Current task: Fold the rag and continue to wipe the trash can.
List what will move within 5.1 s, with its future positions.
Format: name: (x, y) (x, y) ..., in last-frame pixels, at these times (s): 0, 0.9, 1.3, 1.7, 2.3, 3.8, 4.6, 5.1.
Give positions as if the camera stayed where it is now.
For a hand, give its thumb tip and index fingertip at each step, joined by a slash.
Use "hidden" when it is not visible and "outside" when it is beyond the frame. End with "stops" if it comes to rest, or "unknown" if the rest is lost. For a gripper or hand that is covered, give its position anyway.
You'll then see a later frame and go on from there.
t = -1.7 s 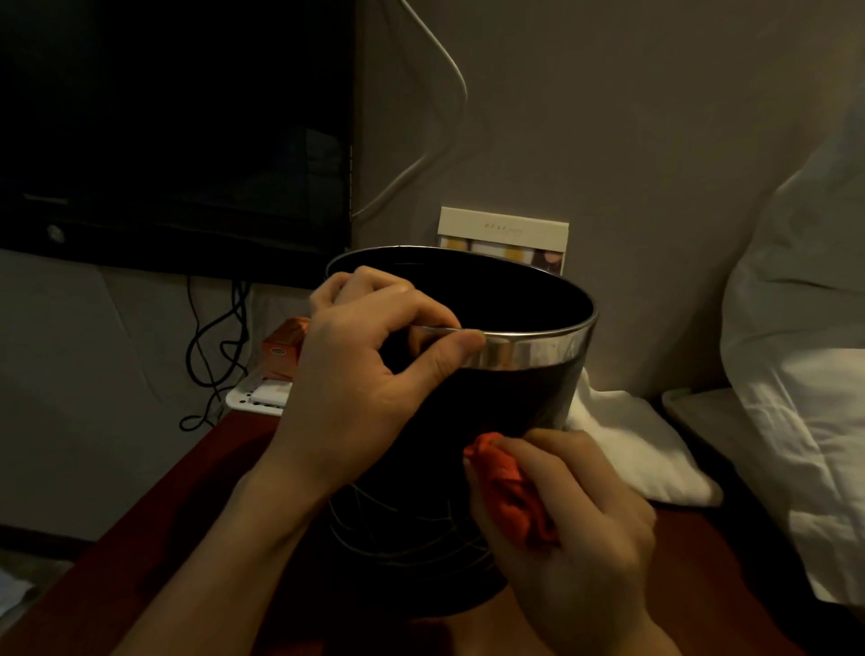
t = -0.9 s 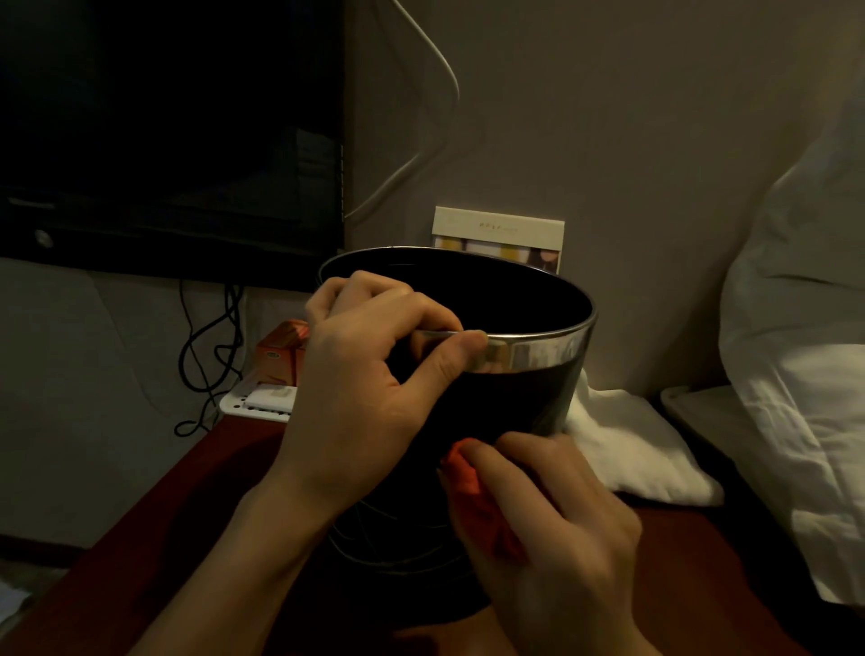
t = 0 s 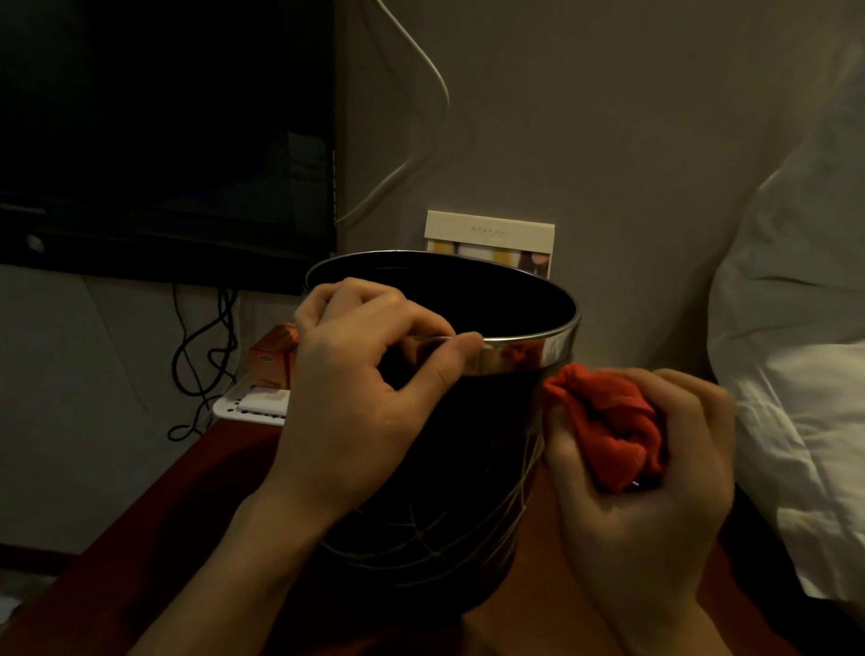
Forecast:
black trash can with silver rim: (439, 425) (436, 426) (433, 423) (428, 423) (434, 425) (430, 423) (420, 425) (419, 420)
red rag: (608, 425) (560, 432) (491, 475) (633, 412) (526, 449) (495, 484) (453, 519) (485, 515)
left hand: (472, 335)/(458, 342) (444, 327)/(427, 337) (465, 328)/(460, 331) (436, 321)/(423, 327) (449, 323)/(429, 338) (450, 338)/(428, 324) (448, 336)/(428, 324) (426, 331)/(412, 314)
right hand: (562, 406)/(604, 376) (518, 426)/(536, 385) (464, 462)/(477, 416) (597, 388)/(628, 368) (510, 420)/(527, 380) (462, 467)/(475, 436) (433, 483)/(441, 466) (461, 489)/(471, 459)

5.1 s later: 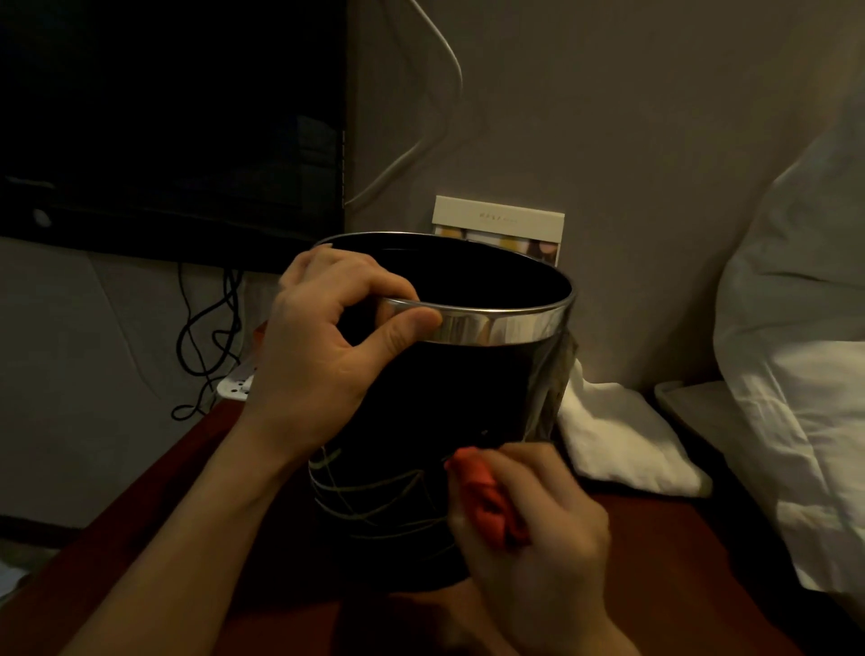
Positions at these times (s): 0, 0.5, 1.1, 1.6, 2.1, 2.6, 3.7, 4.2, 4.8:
black trash can with silver rim: (427, 400) (421, 399) (426, 401) (447, 406) (440, 405) (430, 398) (422, 398) (441, 411) (423, 393)
red rag: (488, 498) (524, 459) (628, 406) (532, 419) (476, 475) (484, 505) (524, 483) (505, 496) (474, 523)
left hand: (437, 311)/(423, 294) (436, 308)/(424, 295) (454, 311)/(435, 310) (464, 311)/(445, 313) (449, 309)/(436, 305) (460, 320)/(450, 304) (439, 312)/(432, 299) (491, 336)/(465, 305) (457, 319)/(431, 301)
right hand: (465, 472)/(476, 443) (489, 443)/(502, 422) (589, 374)/(614, 362) (526, 382)/(540, 353) (459, 443)/(464, 415) (471, 466)/(483, 440) (495, 463)/(506, 443) (482, 473)/(489, 448) (463, 482)/(468, 472)

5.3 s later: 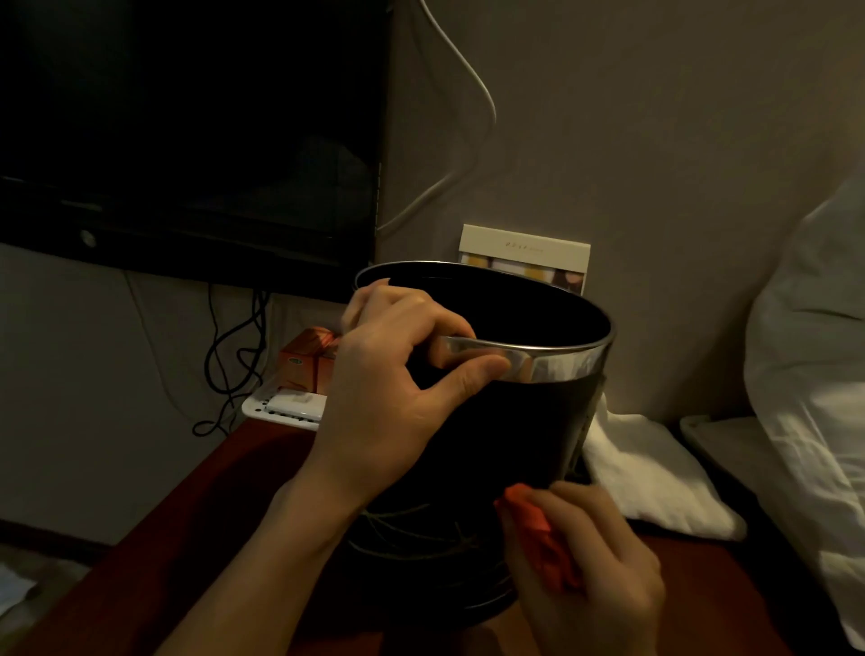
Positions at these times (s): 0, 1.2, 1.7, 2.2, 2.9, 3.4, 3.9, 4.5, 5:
black trash can with silver rim: (465, 433) (466, 433) (464, 433) (489, 466) (473, 434) (470, 435) (498, 455) (508, 455) (508, 454)
red rag: (541, 538) (588, 508) (568, 513) (559, 520) (605, 462) (599, 473) (589, 480) (555, 478) (555, 481)
left hand: (504, 355)/(478, 341) (493, 355)/(470, 333) (490, 352)/(466, 334) (539, 368)/(519, 346) (501, 350)/(478, 340) (499, 353)/(477, 343) (545, 369)/(528, 348) (540, 360)/(533, 355) (537, 354)/(526, 354)
right hand: (508, 507)/(517, 492) (554, 495)/(566, 464) (520, 502)/(531, 480) (531, 494)/(543, 467) (563, 454)/(575, 428) (569, 453)/(583, 418) (564, 452)/(579, 420) (525, 455)/(530, 422) (531, 457)/(536, 424)

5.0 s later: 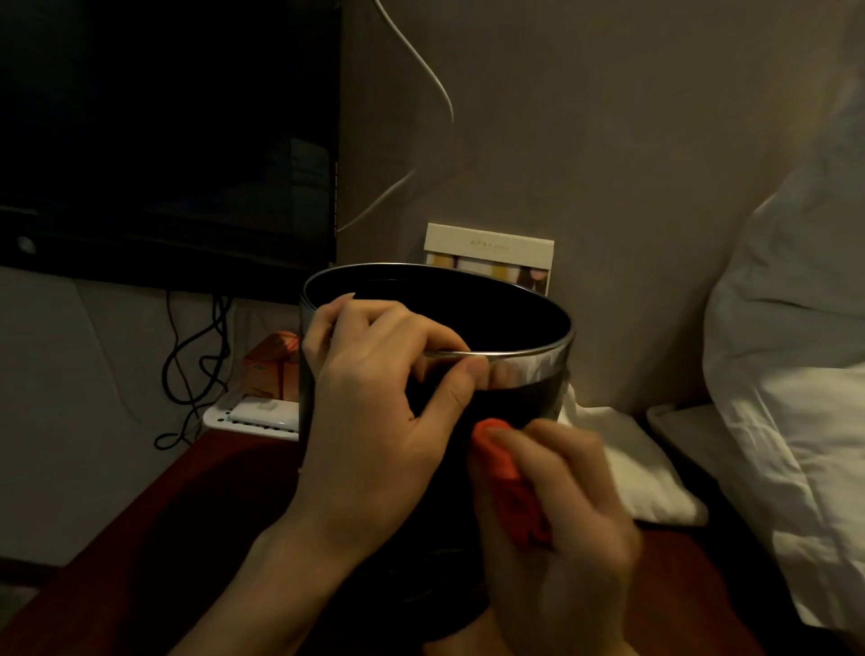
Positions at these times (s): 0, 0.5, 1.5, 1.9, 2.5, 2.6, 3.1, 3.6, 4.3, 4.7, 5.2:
black trash can with silver rim: (454, 457) (447, 448) (422, 437) (414, 438) (419, 436) (419, 436) (421, 436) (458, 461) (425, 440) stops
red rag: (508, 482) (469, 519) (537, 499) (488, 530) (496, 490) (516, 465) (524, 504) (562, 494) (534, 513) (513, 534) (472, 569)
left hand: (483, 354)/(472, 354) (483, 356)/(462, 353) (449, 355)/(433, 343) (448, 353)/(431, 345) (445, 344)/(429, 347) (448, 342)/(432, 346) (452, 345)/(434, 351) (514, 383)/(488, 353) (457, 359)/(437, 346) stops
right hand: (484, 458)/(489, 424) (445, 498)/(452, 477) (491, 490)/(500, 472) (454, 506)/(464, 491) (473, 458)/(483, 428) (480, 439)/(494, 415) (500, 474)/(508, 451) (535, 480)/(540, 449) (490, 498)/(502, 480) (476, 506)/(488, 495) (452, 531)/(460, 520)

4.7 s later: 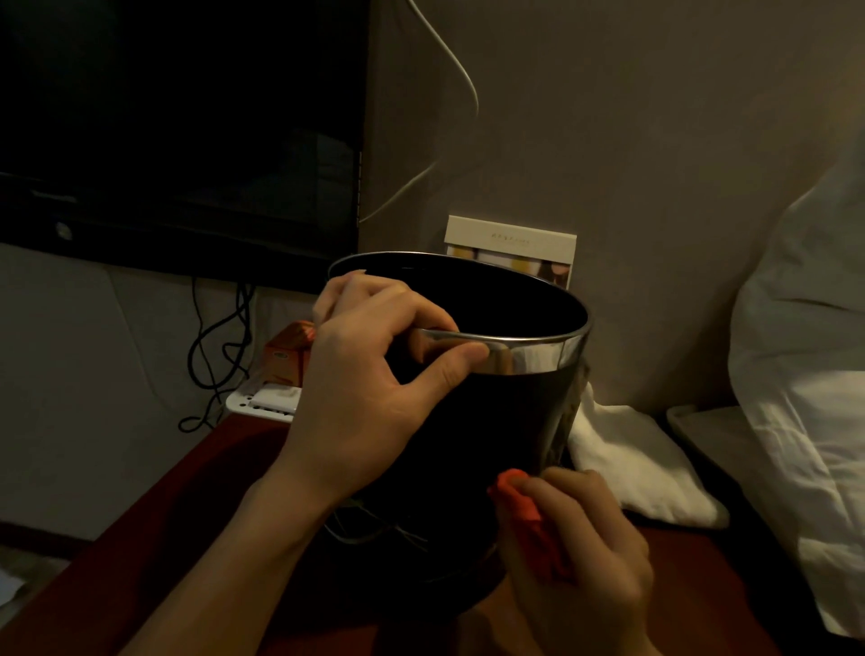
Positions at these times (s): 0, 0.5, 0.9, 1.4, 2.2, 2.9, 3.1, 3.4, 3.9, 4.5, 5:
black trash can with silver rim: (446, 425) (445, 425) (441, 425) (445, 424) (439, 423) (443, 423) (448, 426) (448, 424) (446, 424) (460, 429) (473, 448)
red rag: (530, 525) (488, 557) (484, 565) (577, 491) (515, 533) (489, 545) (524, 511) (602, 413) (578, 428) (580, 443) (579, 479)
left hand: (479, 345)/(459, 332) (477, 345)/(455, 333) (473, 342)/(455, 330) (483, 355)/(460, 326) (480, 352)/(454, 327) (477, 349)/(451, 326) (488, 346)/(476, 323) (491, 345)/(483, 326) (490, 350)/(480, 328) (471, 345)/(461, 335) (529, 372)/(497, 342)
right hand: (494, 497)/(506, 485) (469, 520)/(477, 509) (462, 528)/(468, 518) (546, 471)/(557, 447) (493, 500)/(504, 482) (470, 511)/(482, 497) (496, 489)/(505, 468) (569, 397)/(585, 377) (547, 409)/(560, 379) (550, 414)/(570, 389) (539, 465)/(552, 438)

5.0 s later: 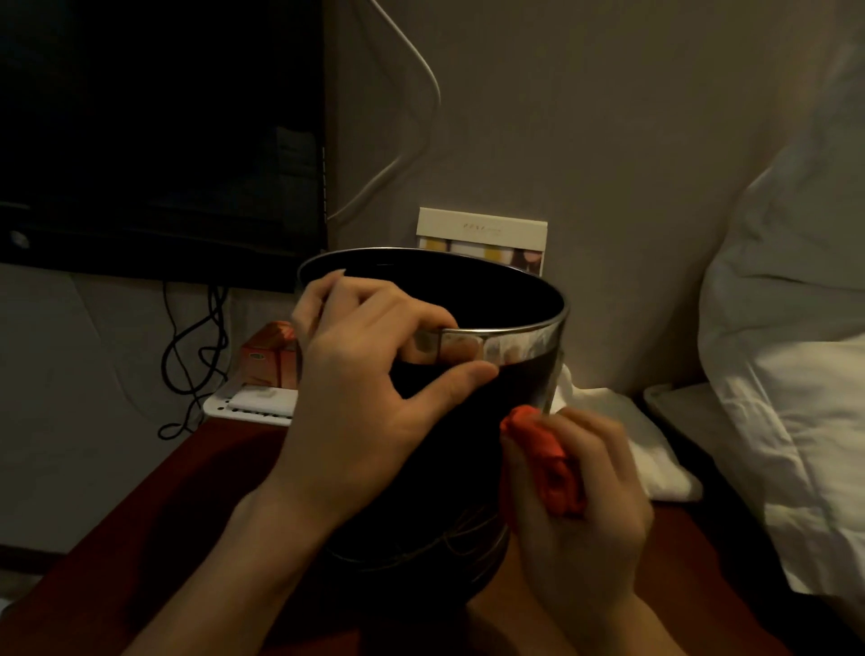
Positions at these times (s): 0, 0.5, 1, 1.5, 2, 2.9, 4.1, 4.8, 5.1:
black trash can with silver rim: (432, 436) (412, 415) (407, 416) (407, 420) (407, 421) (402, 420) (402, 418) (396, 413) (424, 428)
red rag: (545, 460) (460, 548) (473, 538) (426, 574) (448, 559) (477, 535) (378, 570) (445, 501) (564, 417)
left hand: (484, 357)/(454, 329) (459, 346)/(431, 322) (457, 343)/(433, 320) (455, 344)/(430, 319) (435, 338)/(412, 320) (427, 334)/(401, 316) (428, 334)/(403, 317) (412, 325)/(389, 316) (445, 325)/(439, 320)
right hand: (506, 449)/(519, 422) (441, 517)/(452, 501) (446, 509)/(456, 496) (408, 540)/(417, 529) (426, 519)/(434, 509) (449, 508)/(457, 497) (372, 547)/(379, 541) (436, 468)/(448, 448) (532, 396)/(550, 378)

